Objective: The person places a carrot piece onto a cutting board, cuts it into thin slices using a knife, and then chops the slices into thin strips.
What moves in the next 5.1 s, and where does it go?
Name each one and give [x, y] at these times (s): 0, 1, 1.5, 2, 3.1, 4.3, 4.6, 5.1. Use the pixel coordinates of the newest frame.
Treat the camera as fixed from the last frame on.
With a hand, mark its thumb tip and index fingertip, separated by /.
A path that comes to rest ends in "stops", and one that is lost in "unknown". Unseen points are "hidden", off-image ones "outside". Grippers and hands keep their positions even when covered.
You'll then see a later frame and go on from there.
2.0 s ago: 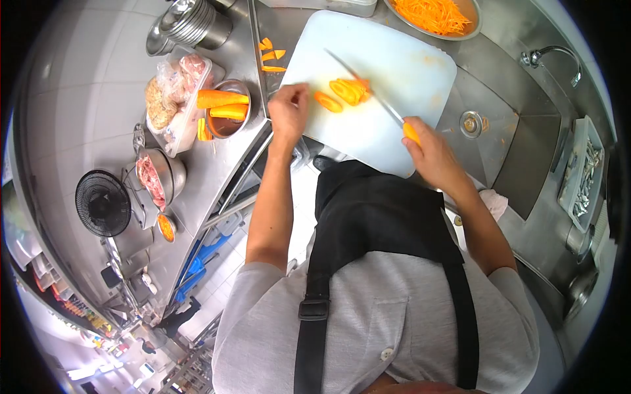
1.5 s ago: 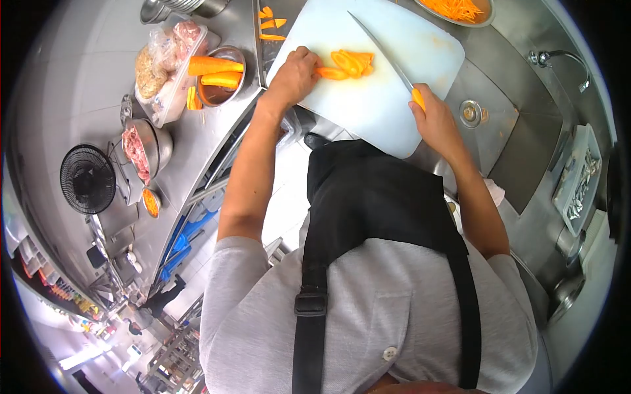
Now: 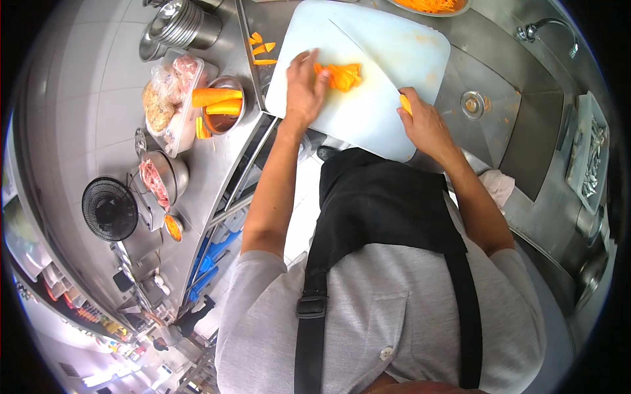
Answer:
knife with yellow handle: [385, 75] [385, 74] [381, 87] [371, 78] [350, 69] [348, 77] stops
left hand: [328, 74]/[316, 54] [359, 89]/[345, 64] [353, 88]/[330, 64] [307, 86]/[312, 70] [322, 88]/[336, 81] [321, 89]/[336, 80] [322, 90]/[335, 80] [321, 91]/[330, 80]
right hand: [400, 109]/[403, 94] [400, 108]/[404, 92] [409, 114]/[406, 97] [395, 104]/[393, 90] [369, 88]/[377, 79] [362, 92]/[365, 78] [361, 94]/[364, 81] [359, 96]/[365, 85]

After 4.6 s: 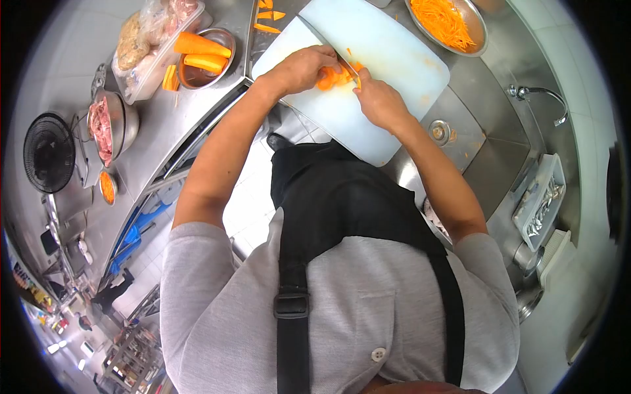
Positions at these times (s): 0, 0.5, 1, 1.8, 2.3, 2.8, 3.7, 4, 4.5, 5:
knife with yellow handle: [352, 71] [351, 73] [358, 79] [351, 77] [348, 74] [346, 75] [341, 75] [340, 75] [335, 71] [333, 74]
left hand: [321, 75]/[338, 70] [320, 75]/[333, 67] [319, 74]/[330, 67] [319, 74]/[328, 67] [319, 74]/[327, 67] [319, 75]/[326, 67] [304, 76]/[317, 70] stops
right hand: [359, 91]/[364, 81] [358, 92]/[366, 84] [365, 96]/[372, 85] [356, 94]/[364, 83] [352, 90]/[361, 80] [348, 92]/[358, 78] [346, 93]/[355, 81] [344, 91]/[352, 80] [340, 89]/[348, 76] [337, 92]/[345, 78]

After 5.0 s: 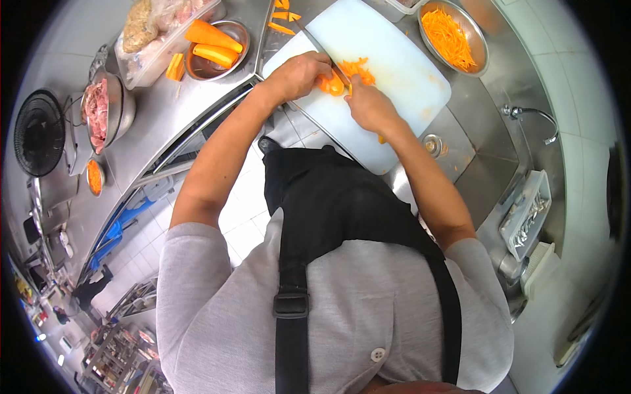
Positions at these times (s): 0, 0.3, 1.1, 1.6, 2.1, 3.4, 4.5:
knife with yellow handle: [345, 81] [346, 84] [348, 86] [345, 86] [343, 86] [344, 94] [343, 87]
left hand: [317, 80]/[327, 75] [316, 83]/[327, 77] [327, 87]/[328, 81] [326, 88]/[326, 83] [326, 89]/[326, 83] [309, 84]/[318, 80] [308, 83]/[319, 78]
right hand: [347, 98]/[355, 86] [348, 101]/[357, 89] [348, 104]/[359, 94] [345, 102]/[355, 93] [343, 106]/[354, 97] [347, 112]/[356, 104] [344, 106]/[355, 98]

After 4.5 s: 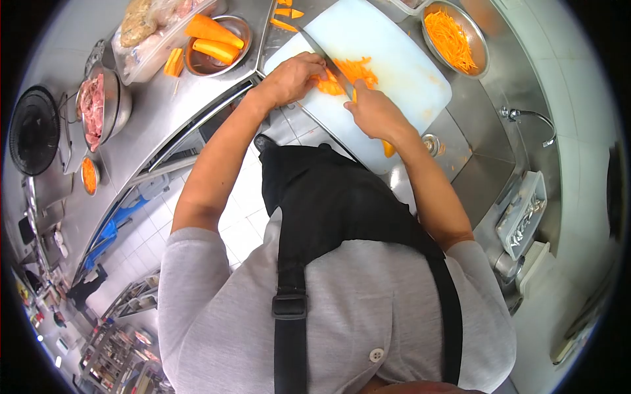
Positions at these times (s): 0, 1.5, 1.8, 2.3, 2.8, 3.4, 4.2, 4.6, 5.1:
knife with yellow handle: [347, 86] [340, 85] [339, 85] [339, 86] [338, 88] [331, 84] [326, 85] stops
left hand: [311, 81]/[322, 76] [319, 88]/[317, 79] [319, 87]/[316, 80] [319, 87]/[316, 79] [318, 89]/[315, 79] [305, 84]/[313, 78] [305, 81]/[308, 76] [304, 80]/[307, 77] [303, 81]/[303, 78]
right hand: [348, 105]/[359, 98] [342, 104]/[354, 97] [341, 104]/[352, 96] [339, 104]/[350, 95] [339, 107]/[350, 98] [332, 102]/[343, 92] [328, 102]/[338, 91] [331, 106]/[344, 95] [331, 108]/[341, 96]

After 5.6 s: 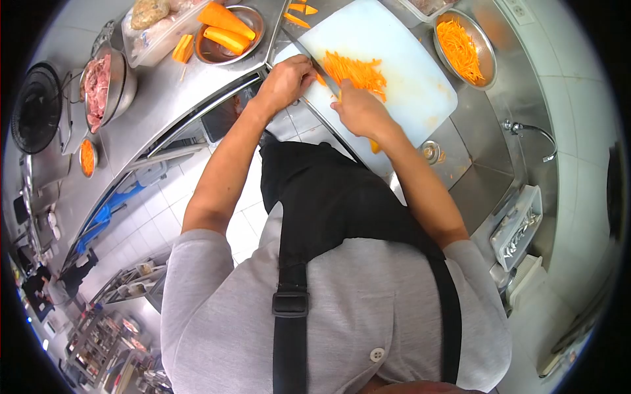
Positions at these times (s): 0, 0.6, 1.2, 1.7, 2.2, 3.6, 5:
knife with yellow handle: [332, 87] [342, 79] [348, 86] [358, 78] [361, 76] [354, 101] [444, 126]
left hand: [309, 79]/[312, 75] [324, 78]/[328, 69] [325, 73]/[326, 70] [319, 69]/[318, 63] [386, 127]/[391, 81] [345, 63]/[337, 48] [443, 14]/[438, 11]
right hand: [334, 106]/[345, 95] [342, 100]/[354, 93] [348, 106]/[361, 99] [359, 97]/[366, 86] [387, 117]/[399, 105] [367, 123]/[361, 115] [451, 149]/[444, 146]

